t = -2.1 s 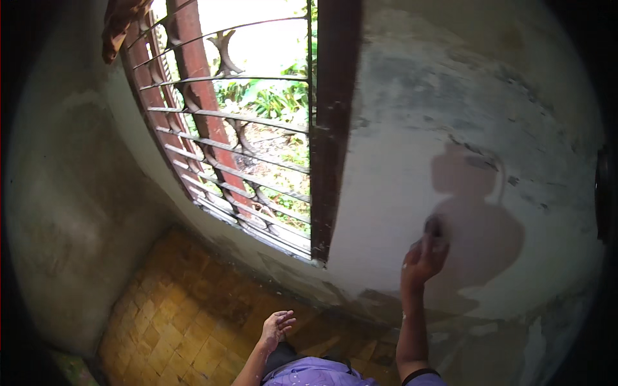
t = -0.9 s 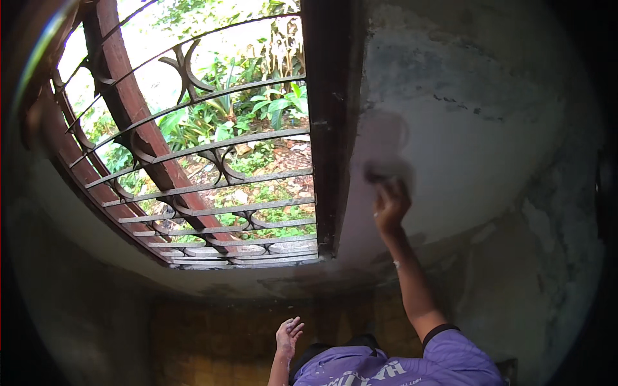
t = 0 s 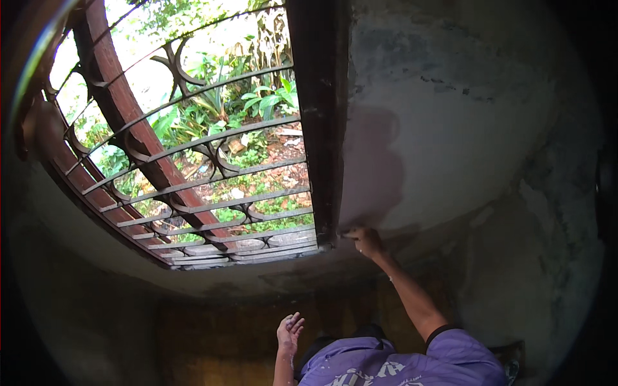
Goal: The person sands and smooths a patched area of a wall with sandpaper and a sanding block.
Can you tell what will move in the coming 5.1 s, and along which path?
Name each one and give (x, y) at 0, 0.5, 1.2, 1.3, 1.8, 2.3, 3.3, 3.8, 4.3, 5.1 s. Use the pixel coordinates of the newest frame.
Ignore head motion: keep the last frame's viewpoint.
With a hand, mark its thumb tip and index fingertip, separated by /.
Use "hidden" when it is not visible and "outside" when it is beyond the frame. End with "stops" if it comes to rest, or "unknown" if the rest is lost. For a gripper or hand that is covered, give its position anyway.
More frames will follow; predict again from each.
folded gray sandpaper: (348, 234) (350, 229) (357, 197) (352, 210) (353, 193) (357, 161) (405, 175) (378, 225) (362, 220) (357, 232)
left hand: (287, 320)/(292, 316) (286, 324)/(290, 319) (300, 319)/(303, 313) (300, 321)/(303, 316) (299, 317)/(301, 312) (305, 313)/(310, 309) (327, 307)/(328, 302) (326, 311)/(329, 306) (316, 324)/(316, 318) (302, 326)/(302, 319)
right hand: (356, 244)/(347, 240) (355, 238)/(350, 233) (361, 211)/(353, 199) (358, 217)/(349, 208) (352, 203)/(344, 192) (365, 179)/(357, 162) (408, 195)/(404, 177) (385, 237)/(378, 226) (369, 231)/(362, 222) (365, 240)/(358, 234)

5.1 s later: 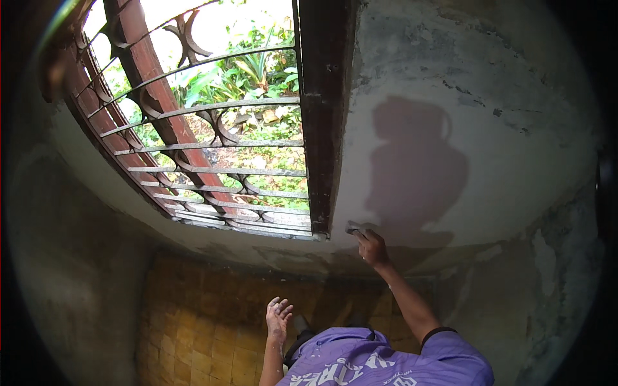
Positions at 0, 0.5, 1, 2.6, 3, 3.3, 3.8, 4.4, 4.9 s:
folded gray sandpaper: (355, 230) (369, 222) (388, 215) (325, 267) (323, 286) (336, 279) (346, 276) (327, 185) (341, 205)
left hand: (274, 305)/(278, 299) (278, 305)/(280, 298) (290, 307)/(292, 301) (301, 297)/(292, 287) (318, 291)/(323, 290) (330, 284)/(332, 281) (348, 282)/(348, 273) (329, 208)/(327, 189) (339, 223)/(344, 205)
right hand: (362, 241)/(356, 232) (372, 232)/(368, 222) (386, 226)/(387, 218) (328, 265)/(328, 263) (328, 286)/(329, 283) (343, 283)/(344, 281) (354, 277)/(356, 275) (375, 282)/(376, 269) (388, 280)/(387, 274)

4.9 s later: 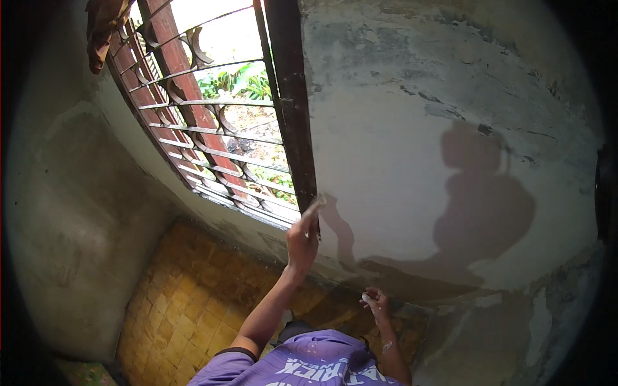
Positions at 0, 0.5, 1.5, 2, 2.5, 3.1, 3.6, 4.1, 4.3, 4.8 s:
folded gray sandpaper: (316, 207) (321, 212) (314, 152) (327, 229) (311, 262) (326, 211) (316, 205) (329, 306) (327, 316) (322, 327)
left hand: (311, 223)/(318, 207) (318, 227)/(329, 211) (311, 179)/(317, 161) (320, 244)/(332, 231) (309, 270)/(314, 264) (323, 219)/(324, 219) (317, 218)/(320, 209) (330, 305)/(332, 298) (326, 316)/(328, 309) (319, 332)/(317, 323)
right hand: (364, 297)/(367, 290) (366, 301)/(369, 297) (355, 314)/(357, 310) (357, 316)/(359, 312) (356, 305)/(358, 301) (377, 303)/(377, 298) (378, 311)/(378, 308) (348, 309)/(348, 301) (331, 319)/(327, 313) (326, 329)/(327, 323)

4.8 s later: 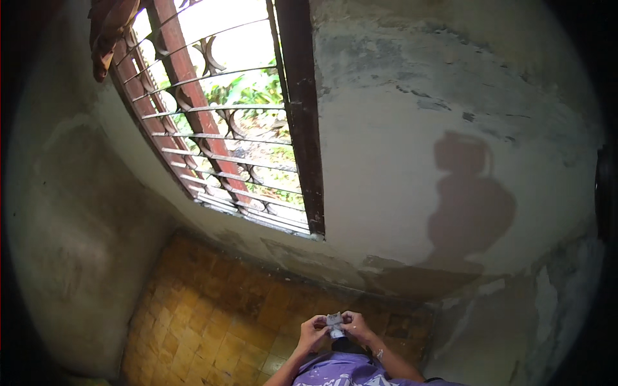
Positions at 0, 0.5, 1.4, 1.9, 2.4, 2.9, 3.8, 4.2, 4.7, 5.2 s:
folded gray sandpaper: (334, 324) (390, 240) (466, 100) (436, 150) (411, 197) (442, 191) (483, 123) (396, 191) (399, 184) (435, 137)
left hand: (332, 329)/(329, 321) (296, 349)/(290, 337) (267, 346)/(272, 342) (287, 342)/(295, 338) (290, 338)/(296, 334) (330, 328)/(333, 324) (311, 323)/(316, 319) (294, 311)/(301, 308) (295, 307)/(302, 306) (302, 308)/(309, 306)
right hand: (338, 326)/(338, 321) (388, 255)/(387, 243) (455, 117)/(452, 97) (441, 168)/(437, 166) (413, 212)/(414, 209) (443, 206)/(443, 197) (473, 153)/(475, 133) (406, 206)/(400, 194) (408, 201)/(403, 190) (441, 158)/(439, 146)

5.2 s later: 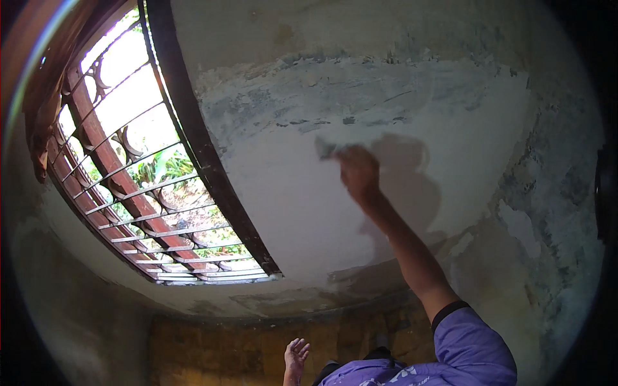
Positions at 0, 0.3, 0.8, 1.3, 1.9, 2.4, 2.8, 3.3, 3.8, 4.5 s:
folded gray sandpaper: (329, 150) (331, 161) (322, 175) (339, 271) (375, 326) (400, 301) (461, 137) (440, 153) (406, 171) (428, 135)
left hand: (291, 343)/(298, 339) (297, 340)/(302, 337) (314, 343)/(318, 339) (305, 350)/(310, 346) (367, 325)/(375, 321) (397, 303)/(397, 299) (400, 291)/(392, 282) (382, 318)/(376, 313) (354, 317)/(351, 310) (314, 324)/(313, 318)
right hand: (342, 165)/(335, 155) (345, 180)/(337, 168) (329, 194)/(320, 187) (345, 275)/(336, 269) (378, 323)/(375, 317) (404, 298)/(401, 290) (462, 155)/(461, 138) (441, 169)/(440, 155) (410, 187)/(404, 173) (432, 159)/(427, 145)

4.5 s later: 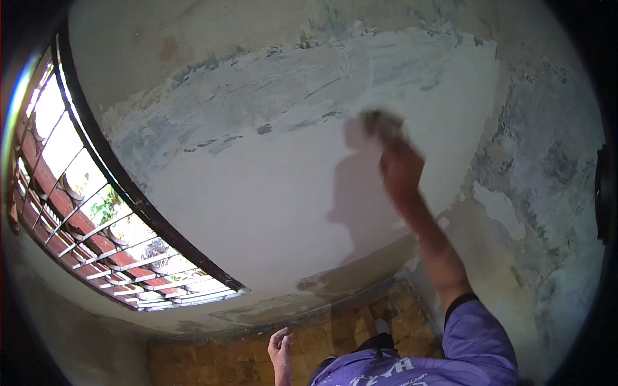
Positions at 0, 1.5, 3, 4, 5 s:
folded gray sandpaper: (380, 124) (375, 177) (422, 76) (354, 221) (341, 224)
left hand: (287, 338)/(285, 331) (330, 327)/(327, 321) (324, 328)/(321, 322) (316, 348)/(313, 342) (336, 340)/(333, 334)
right hand: (388, 152)/(380, 137) (378, 188)/(374, 183) (428, 105)/(423, 88) (360, 232)/(356, 229) (345, 231)/(340, 222)

